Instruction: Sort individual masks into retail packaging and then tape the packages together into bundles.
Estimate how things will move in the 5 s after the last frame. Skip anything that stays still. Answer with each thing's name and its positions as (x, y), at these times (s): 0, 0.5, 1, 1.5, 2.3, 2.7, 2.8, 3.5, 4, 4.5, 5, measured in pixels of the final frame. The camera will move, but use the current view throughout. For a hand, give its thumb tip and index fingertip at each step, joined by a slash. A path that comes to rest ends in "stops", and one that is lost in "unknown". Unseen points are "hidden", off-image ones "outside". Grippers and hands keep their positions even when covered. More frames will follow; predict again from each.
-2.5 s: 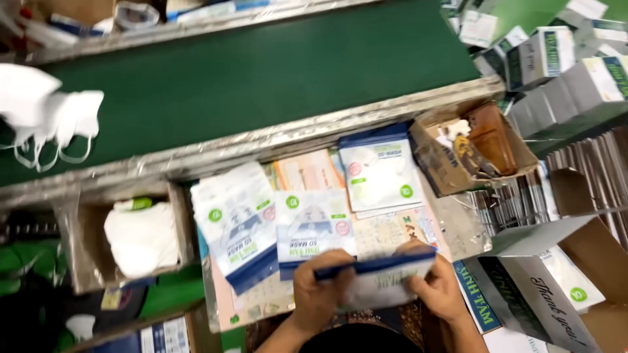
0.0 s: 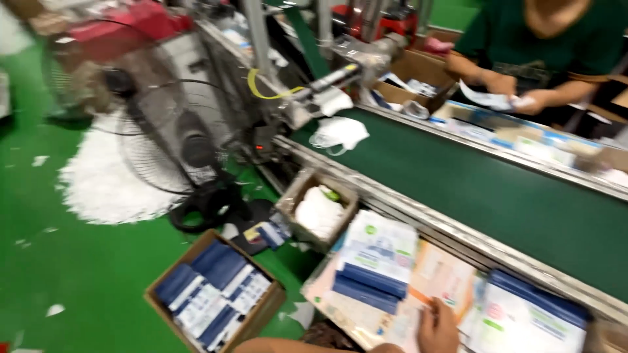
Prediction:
white and blue mask pouch: (377, 257) (377, 257) (377, 257) (377, 257) (377, 257) (377, 257) (377, 257) (377, 257) (386, 256) (443, 303) (454, 310)
bunch of white masks: (339, 133) (339, 133) (339, 133) (401, 145) (449, 284) (455, 319) (455, 319) (435, 350) (486, 339) (450, 324) (482, 326)
right hand: (425, 308)/(434, 299) (455, 316)/(463, 312) (455, 326)/(463, 318) (438, 312)/(446, 305) (440, 329)/(448, 328) (445, 349)/(467, 324) (441, 351)/(472, 322) outside/(434, 341) outside (456, 335)/(461, 328) (477, 341)/(489, 340)

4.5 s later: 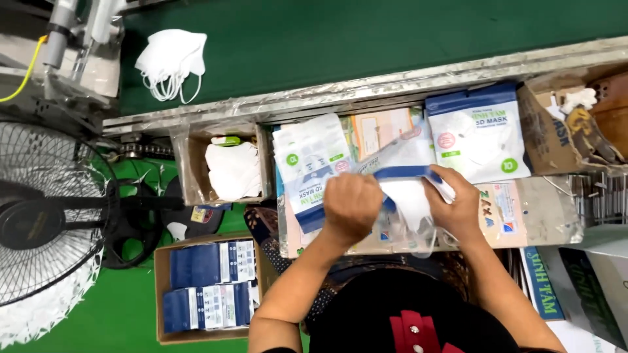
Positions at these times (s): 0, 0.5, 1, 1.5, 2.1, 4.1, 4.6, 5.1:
white and blue mask pouch: (397, 169) (411, 169) (413, 140) (426, 137) (405, 209) (476, 128) stops
bunch of white masks: (412, 201) (445, 200) (415, 169) hidden hidden hidden hidden hidden
left hand: (377, 185)/(377, 196) (397, 219)/(387, 195) (412, 193)/(405, 173) (437, 218)/(436, 191) (376, 209)/(373, 204) unknown
right hand: (425, 182)/(426, 170) (445, 182)/(455, 173) (425, 190)/(421, 178) (438, 184)/(432, 181) (441, 187)/(443, 179) unknown

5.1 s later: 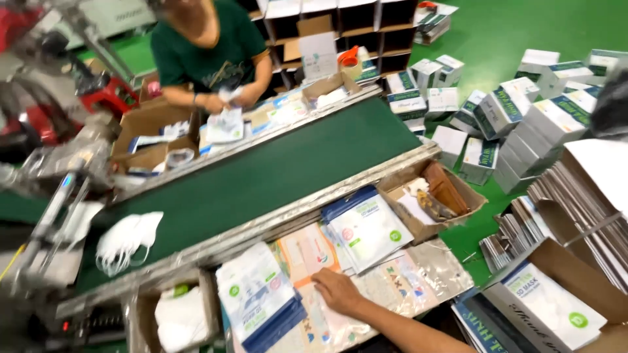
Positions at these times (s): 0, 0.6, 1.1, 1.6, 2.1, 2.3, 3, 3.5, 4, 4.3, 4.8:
bunch of white masks: (129, 237) (129, 237) (129, 237) (129, 237) (129, 237) (195, 191) (348, 313) (344, 331) outside (400, 321) (347, 342)
white and blue mask pouch: (258, 294) (258, 294) (258, 294) (258, 294) (258, 294) (258, 294) (258, 294) (258, 294) (258, 294) (268, 302) (312, 299)
left hand: outside (312, 267)/(309, 260) (251, 218)/(239, 195) (317, 269)/(319, 250) (245, 205)/(218, 174) (211, 204)/(204, 194) (356, 325)/(337, 286) (353, 331)/(341, 305) (350, 351)/(350, 337) outside/(288, 348) (321, 330)/(317, 333)
right hand: (318, 282)/(316, 276) (341, 289)/(339, 275) (336, 284)/(336, 268) (342, 276)/(341, 269) (335, 286)/(334, 273) (336, 282)/(335, 270) (375, 308)/(370, 292) (369, 330)/(358, 303) (377, 349)/(359, 319) (420, 306)/(418, 301) (370, 315)/(363, 306)

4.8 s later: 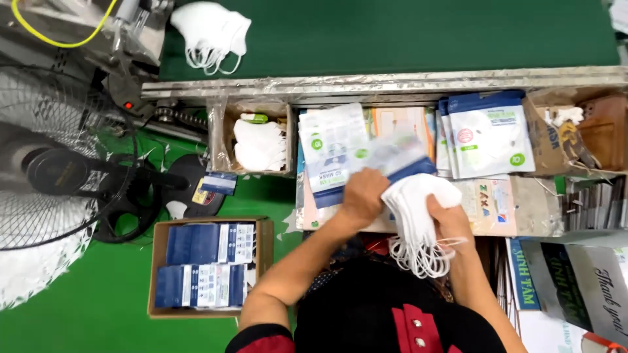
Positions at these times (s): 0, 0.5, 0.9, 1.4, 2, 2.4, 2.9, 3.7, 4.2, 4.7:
bunch of white masks: (420, 208) (481, 207) (467, 185) (479, 162) hidden hidden hidden hidden hidden hidden
white and blue mask pouch: (394, 157) (456, 179) (433, 158) (468, 143) (456, 222) (460, 253) (459, 242) hidden hidden hidden
stack of filled mask pouches: hidden hidden hidden hidden (490, 128) (490, 128) (490, 128) (456, 166) (493, 231) outside
left hand: (383, 190)/(378, 191) (447, 228)/(443, 226) (426, 177)/(420, 158) (461, 189)/(457, 169) (422, 226)/(419, 222) (434, 240)/(431, 238) (439, 238)/(438, 236) (436, 170)/(421, 144) (443, 247)/(424, 193) (514, 274)/(524, 228)
right hand: (432, 196)/(426, 185) (479, 199)/(480, 187) (458, 199)/(466, 175) (462, 222)/(465, 216) (470, 250)/(477, 235) (494, 259)/(494, 252) (486, 245)/(486, 239) (456, 176)/(465, 159) (485, 253)/(505, 235) outside

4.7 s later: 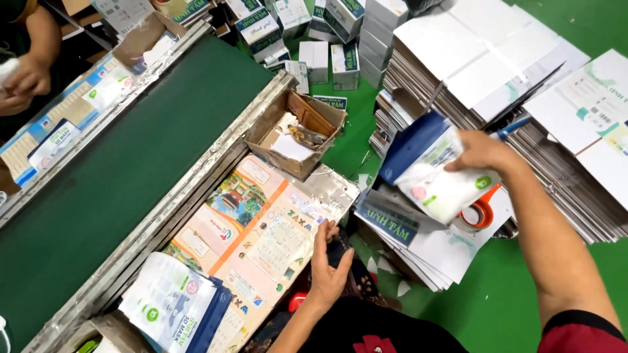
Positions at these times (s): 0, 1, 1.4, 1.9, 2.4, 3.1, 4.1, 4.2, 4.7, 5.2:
stack of filled mask pouches: (439, 169) (409, 204) (410, 210) hidden hidden hidden hidden hidden hidden hidden
white printed thank-you box: (412, 201) (406, 205) (417, 209) (420, 209) (413, 210) (409, 211) (405, 218) (401, 217) (400, 221) (404, 217)
orange tape dispenser: (477, 212) (477, 212) (477, 212) (477, 212) (477, 212) (476, 205) (417, 208) (416, 209) (409, 208) (410, 208)
left hand: (351, 253)/(323, 221) (380, 171)/(394, 164) (391, 182)/(401, 169) (407, 218)/(405, 212) (381, 216)/(387, 201) (391, 239)/(408, 213) (389, 169)/(396, 181) (398, 170)/(400, 186) (399, 175)/(397, 177) (386, 181)/(373, 163)
right hand: (449, 171)/(444, 149) (422, 235)/(426, 224) (420, 235)/(438, 208) (454, 228)/(472, 210) (415, 247)/(423, 225) (463, 206)/(457, 210) (444, 235)/(438, 229) (443, 238)/(437, 229) (441, 239)/(435, 230) (438, 236)/(436, 239)

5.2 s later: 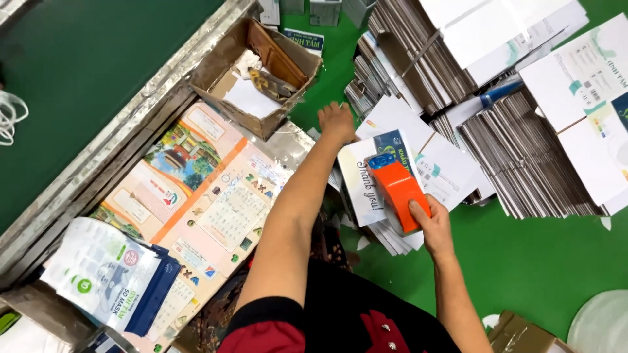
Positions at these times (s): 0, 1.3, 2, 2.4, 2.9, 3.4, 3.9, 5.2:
white printed thank-you box: (378, 178) (393, 155) outside hidden hidden hidden hidden hidden
orange tape dispenser: (397, 191) (463, 282) (626, 249) stops
white printed folding carton: (584, 113) (584, 113) (584, 113) (591, 113) (562, 122) (394, 182) (428, 177) (412, 147)
left hand: (362, 140)/(349, 118) (401, 195)/(404, 166) (350, 18)/(354, 9) (333, 106)/(342, 103) (406, 133)/(373, 58) (395, 136)/(353, 75) (391, 157)/(392, 93) (399, 158)/(397, 152)
right hand: (412, 204)/(409, 207) (413, 257)/(424, 251) (480, 185)/(510, 175) (549, 173)/(573, 156) (595, 278)/(613, 252) (424, 248)/(418, 226) (466, 214)/(464, 199) (493, 158)/(504, 143)

